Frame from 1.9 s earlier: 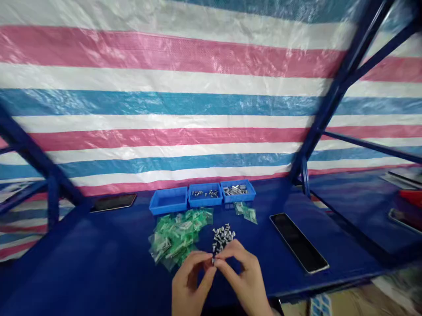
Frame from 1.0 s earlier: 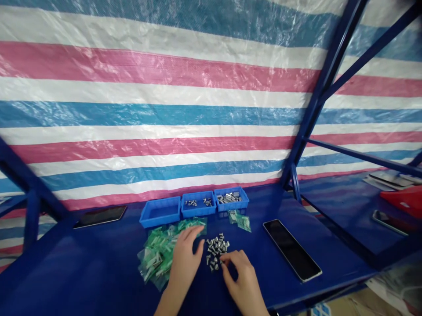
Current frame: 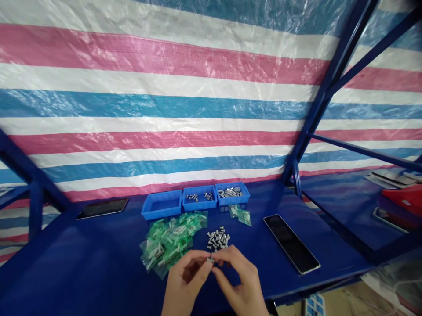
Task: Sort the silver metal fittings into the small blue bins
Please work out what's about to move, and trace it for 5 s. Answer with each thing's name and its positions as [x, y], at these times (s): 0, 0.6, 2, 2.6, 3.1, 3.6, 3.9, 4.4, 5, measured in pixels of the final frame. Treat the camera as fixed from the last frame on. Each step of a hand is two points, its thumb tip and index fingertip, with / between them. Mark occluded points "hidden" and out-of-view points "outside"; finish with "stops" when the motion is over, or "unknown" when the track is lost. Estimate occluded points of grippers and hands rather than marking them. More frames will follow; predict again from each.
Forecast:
small silver metal fitting: hidden hidden [216, 259] [216, 265] [215, 265] [208, 198] hidden hidden hidden
left hand: [209, 260]/[210, 258] [212, 272]/[211, 269] [209, 259]/[215, 262] [211, 267]/[211, 260] [215, 269]/[215, 268] [204, 205]/[207, 199] [195, 223]/[197, 213] [207, 266]/[212, 257] [210, 263]/[211, 259]
right hand: [217, 267]/[211, 262] [213, 265]/[209, 274] [225, 261]/[222, 267] [223, 267]/[216, 269] [219, 264]/[219, 269] [212, 265]/[206, 265] [228, 258]/[220, 256] [221, 256]/[216, 257] [212, 258]/[210, 270]

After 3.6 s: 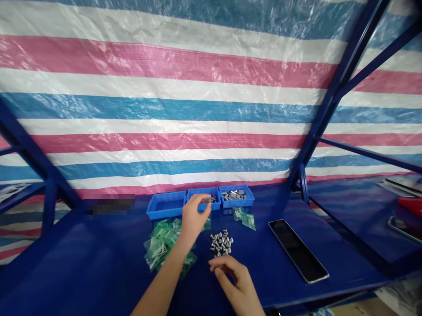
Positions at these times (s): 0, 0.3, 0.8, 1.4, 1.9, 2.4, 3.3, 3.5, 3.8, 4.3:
left hand: [208, 206]/[211, 200] [198, 224]/[201, 214] [210, 268]/[215, 259] [213, 264]/[213, 261] [206, 204]/[210, 193] [210, 259]/[219, 256] [210, 261]/[215, 255] [212, 267]/[218, 258] [213, 266]/[216, 259] [219, 268]/[215, 264]
right hand: [214, 267]/[208, 267] [231, 261]/[222, 259] [224, 258]/[218, 259] [215, 260]/[213, 271] [217, 261]/[210, 261] [225, 263]/[217, 264] [218, 259]/[217, 254] [213, 267]/[219, 266] [217, 266]/[217, 257] [220, 259]/[221, 267]

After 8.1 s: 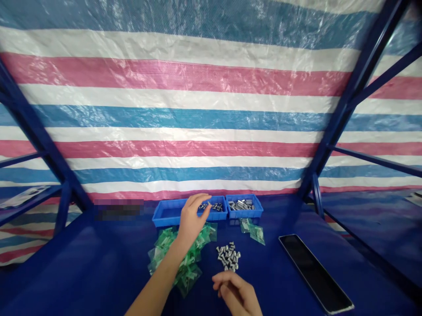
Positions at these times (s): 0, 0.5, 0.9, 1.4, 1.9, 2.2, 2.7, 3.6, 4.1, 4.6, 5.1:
small silver metal fitting: hidden hidden [225, 265] [223, 277] [226, 277] [225, 276] [226, 222] hidden hidden hidden hidden
small silver metal fitting: hidden hidden hidden hidden hidden hidden hidden hidden [228, 277] [222, 284] [225, 260]
left hand: [208, 204]/[212, 199] [222, 273]/[229, 265] [220, 267]/[227, 266] [219, 275]/[219, 265] [222, 281]/[221, 273] [223, 279]/[225, 274] [220, 280]/[224, 273] [220, 281]/[226, 281] [224, 284]/[223, 274] [220, 286]/[219, 287] [214, 280]/[215, 264]
right hand: [223, 281]/[214, 282] [240, 279]/[230, 274] [240, 277]/[232, 270] [230, 281]/[221, 276] [231, 273]/[228, 283] [228, 274]/[219, 285] [228, 225]/[227, 224] [242, 267]/[232, 269] [231, 280]/[228, 280] [221, 286]/[213, 291] [224, 259]/[224, 257]

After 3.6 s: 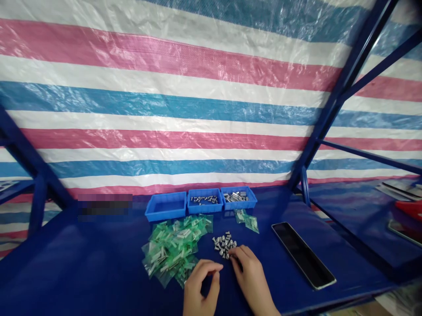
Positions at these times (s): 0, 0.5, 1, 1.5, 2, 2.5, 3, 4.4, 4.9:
small silver metal fitting: hidden [226, 267] [221, 274] [222, 250] hidden hidden hidden hidden hidden
left hand: [218, 272]/[224, 271] [222, 274]/[221, 264] [219, 276]/[217, 277] [212, 271]/[212, 256] [217, 274]/[220, 271] [218, 276]/[222, 273] [215, 275]/[219, 271] [214, 268]/[212, 253] [216, 268]/[216, 259]
right hand: [237, 257]/[228, 259] [228, 270]/[225, 270] [220, 276]/[211, 282] [222, 250]/[221, 247] [235, 236]/[230, 233] [236, 259]/[228, 260] [232, 266]/[226, 264] [218, 200]/[214, 189] [229, 260]/[224, 259]

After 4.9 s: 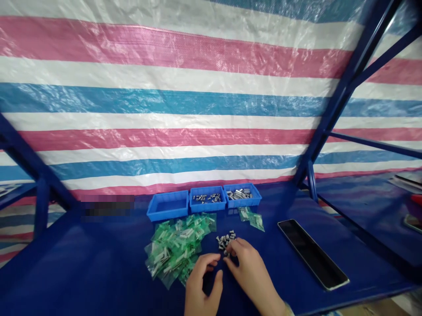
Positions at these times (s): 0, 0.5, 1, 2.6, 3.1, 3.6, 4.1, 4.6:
small silver metal fitting: hidden hidden [234, 262] [217, 193] hidden hidden hidden hidden
right hand: [233, 259]/[229, 259] [250, 257]/[238, 253] [236, 262]/[234, 265] [220, 200]/[219, 198] [247, 250]/[239, 244] [255, 252]/[242, 245] [254, 256]/[245, 258] [225, 272]/[226, 275]

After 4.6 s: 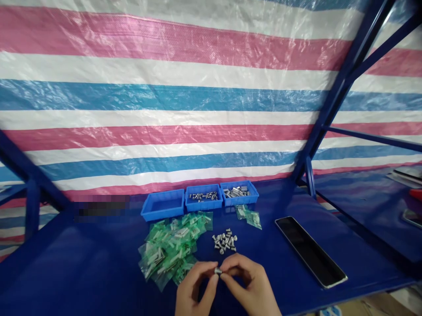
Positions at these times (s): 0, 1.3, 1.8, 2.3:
right hand: [219, 273]/[220, 275] [217, 201]/[215, 191] [237, 251]/[233, 249] [247, 252]/[239, 254]

